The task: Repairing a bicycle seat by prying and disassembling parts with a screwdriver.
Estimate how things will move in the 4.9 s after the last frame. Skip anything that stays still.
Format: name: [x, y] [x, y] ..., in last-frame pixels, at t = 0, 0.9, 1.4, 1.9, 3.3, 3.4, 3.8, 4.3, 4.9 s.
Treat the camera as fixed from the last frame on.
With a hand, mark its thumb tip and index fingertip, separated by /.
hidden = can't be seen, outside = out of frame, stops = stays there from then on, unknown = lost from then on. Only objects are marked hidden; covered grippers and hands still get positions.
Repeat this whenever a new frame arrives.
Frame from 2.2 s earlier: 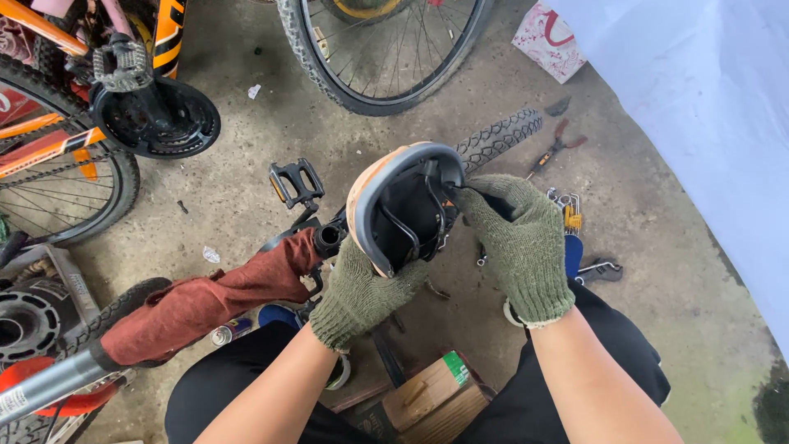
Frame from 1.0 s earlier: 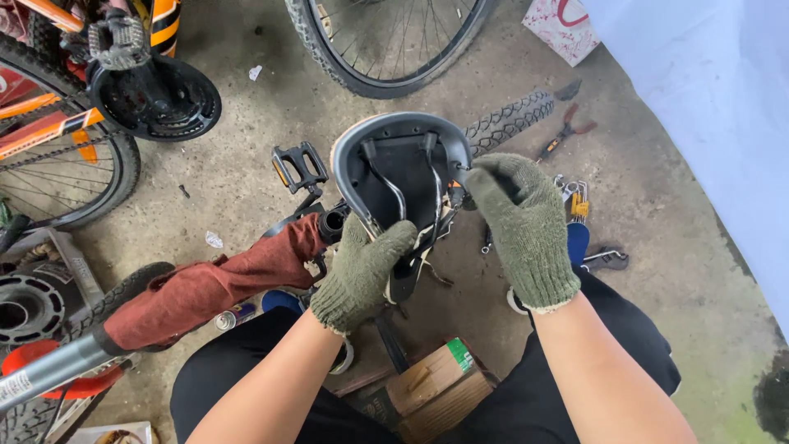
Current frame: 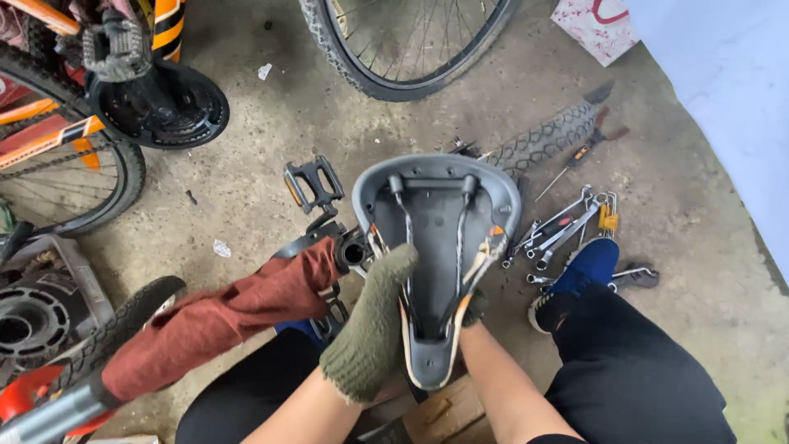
gray and black bicycle saddle: [434, 250] [421, 253] [408, 228] [397, 213] [410, 214] stops
green and yellow screwdriver: hidden hidden hidden [547, 220] [651, 190] [650, 190] [644, 188] [641, 187] [638, 188]
left hand: [374, 227]/[404, 231] [377, 236]/[413, 243] [381, 230]/[404, 224] [378, 212]/[403, 195] [419, 249]/[418, 226] [420, 250]/[416, 227] stops
right hand: [497, 173]/[448, 172] [482, 169]/[435, 169] [497, 202]/[444, 200] [625, 182]/[620, 171] [769, 198]/[780, 173] [765, 199]/[779, 173] [758, 196]/[771, 167] [754, 194]/[762, 172] [747, 195]/[756, 173]

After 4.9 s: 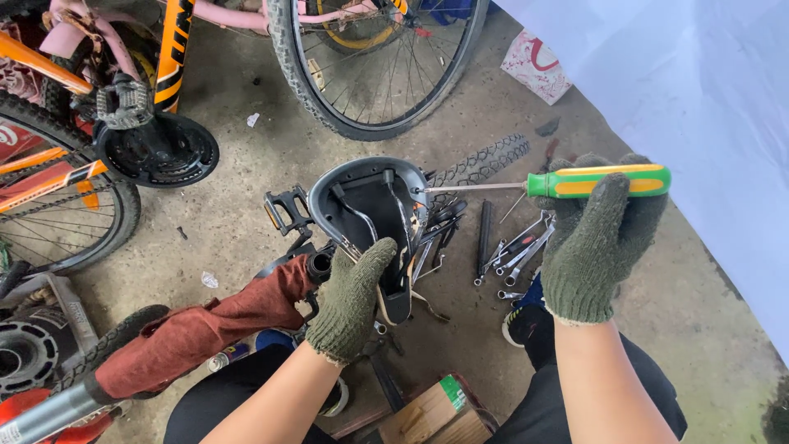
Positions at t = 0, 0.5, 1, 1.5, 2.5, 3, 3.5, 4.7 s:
right hand: [617, 183]/[626, 167] [618, 183]/[628, 167] [616, 183]/[628, 166] [615, 183]/[628, 167] [608, 180]/[623, 164] [613, 180]/[623, 164] [612, 180]/[620, 168] [590, 176]/[657, 147]

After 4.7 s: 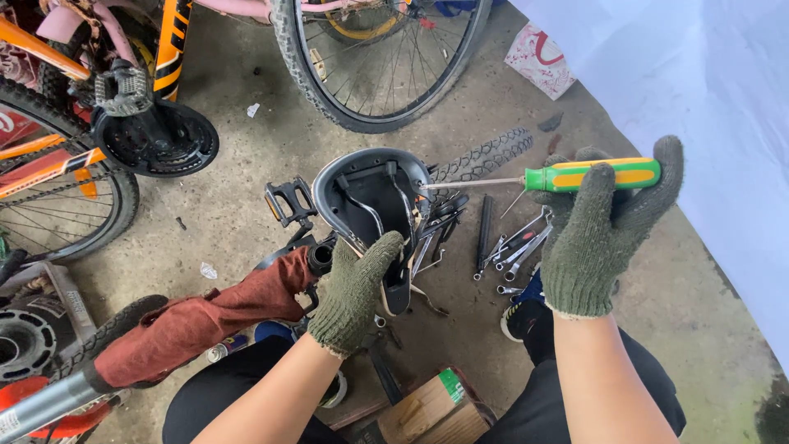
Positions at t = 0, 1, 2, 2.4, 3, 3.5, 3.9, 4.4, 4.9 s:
gray and black bicycle saddle: [376, 215] [377, 231] [350, 326] [370, 294] [387, 281] [399, 283] [389, 272] [386, 264] [377, 268]
green and yellow screwdriver: [541, 179] [498, 208] [420, 322] [426, 287] [431, 274] [437, 275] [429, 261] [419, 252] [434, 268]
left hand: [391, 245]/[383, 228] [378, 249]/[359, 213] [347, 351]/[333, 299] [383, 314]/[347, 252] [397, 308]/[359, 242] [403, 313]/[375, 248] [394, 301]/[357, 240] [394, 295]/[349, 238] [377, 282]/[342, 241]
right hand: [597, 172]/[666, 144] [477, 203]/[490, 172] [421, 339]/[408, 307] [419, 294]/[411, 268] [433, 290]/[424, 261] [438, 294]/[429, 266] [429, 278]/[417, 229] [422, 263]/[420, 206] [427, 280]/[417, 238]

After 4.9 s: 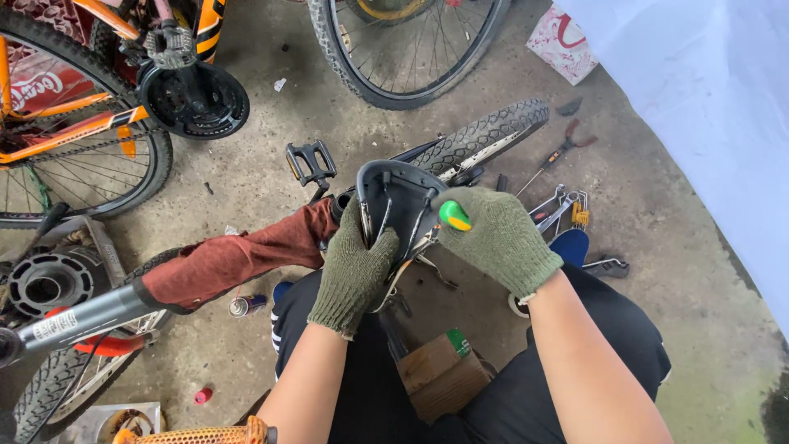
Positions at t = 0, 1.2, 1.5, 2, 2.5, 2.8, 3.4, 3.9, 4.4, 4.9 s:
gray and black bicycle saddle: [394, 220] [404, 213] [406, 211] [407, 210] [410, 209] [409, 207] [406, 207] [403, 205] [399, 204] [396, 205]
green and yellow screwdriver: [449, 218] [469, 209] [472, 209] [471, 209] [472, 207] [474, 209] [475, 209] [480, 207] stops
left hand: [395, 230]/[364, 194] [397, 233]/[369, 185] [401, 232]/[374, 188] [396, 238]/[364, 183] [390, 240]/[371, 181] [394, 240]/[365, 182] [394, 241]/[365, 183] [394, 239]/[360, 181] [397, 235]/[365, 176] [401, 220]/[372, 182]
right hand: [441, 229]/[434, 189] [456, 224]/[461, 204] [456, 223]/[463, 206] [458, 223]/[466, 205] [457, 222]/[471, 205] [457, 223]/[465, 205] [459, 220]/[465, 202] [458, 219]/[463, 204] stops

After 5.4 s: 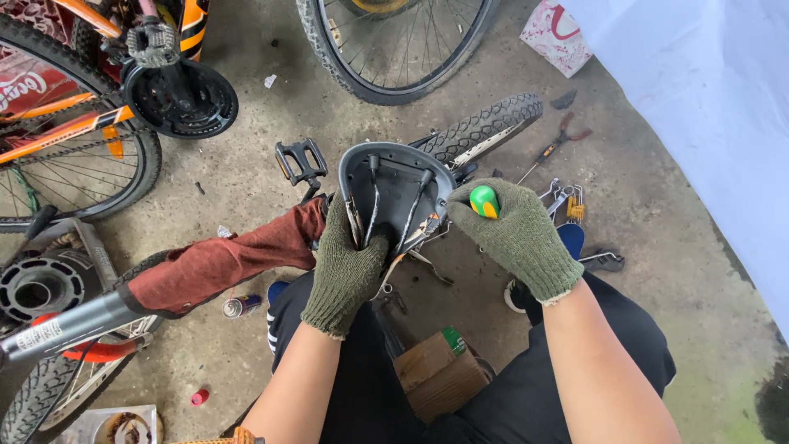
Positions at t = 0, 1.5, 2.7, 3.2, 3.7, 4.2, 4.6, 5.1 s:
green and yellow screwdriver: [477, 202] [543, 176] [537, 178] [534, 178] [540, 178] [538, 178] [536, 182] [556, 182]
left hand: [391, 222]/[361, 180] [379, 234]/[355, 191] stops
right hand: [448, 213]/[454, 196] [562, 165]/[654, 131] [549, 165]/[637, 135] [534, 171]/[644, 141] [548, 169]/[651, 142] [543, 171]/[643, 145] [539, 173]/[642, 146] [577, 168]/[691, 145]

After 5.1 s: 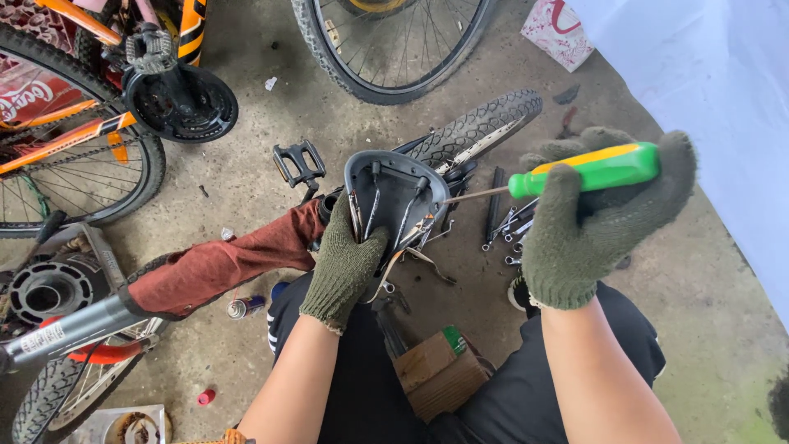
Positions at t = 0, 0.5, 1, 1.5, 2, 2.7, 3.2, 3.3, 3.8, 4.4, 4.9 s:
gray and black bicycle saddle: [391, 215] [386, 211] [387, 211] [387, 213] [384, 212] [382, 208] [376, 208] [376, 202] [386, 184] [384, 184] [389, 192]
green and yellow screwdriver: [545, 180] [446, 205] [449, 204] [453, 205] [449, 209] [477, 229] [467, 229] [467, 228] [476, 217] stops
left hand: [377, 236]/[355, 190] [383, 224]/[350, 180] [384, 231]/[353, 180] [382, 235]/[354, 177] [374, 245]/[354, 185] [378, 236]/[355, 197] [353, 210]/[348, 187] [353, 198]/[346, 178] [361, 170]/[354, 153] [361, 181]/[350, 163] [368, 217]/[364, 200]
right hand: [568, 165]/[679, 141] [439, 224]/[433, 174] [445, 217]/[437, 178] [446, 216]/[443, 185] [443, 217]/[442, 188] [437, 190]/[450, 174] [431, 202]/[442, 172] [432, 203]/[442, 170] [446, 191]/[453, 161] [442, 188]/[452, 162] [446, 191]/[456, 156]

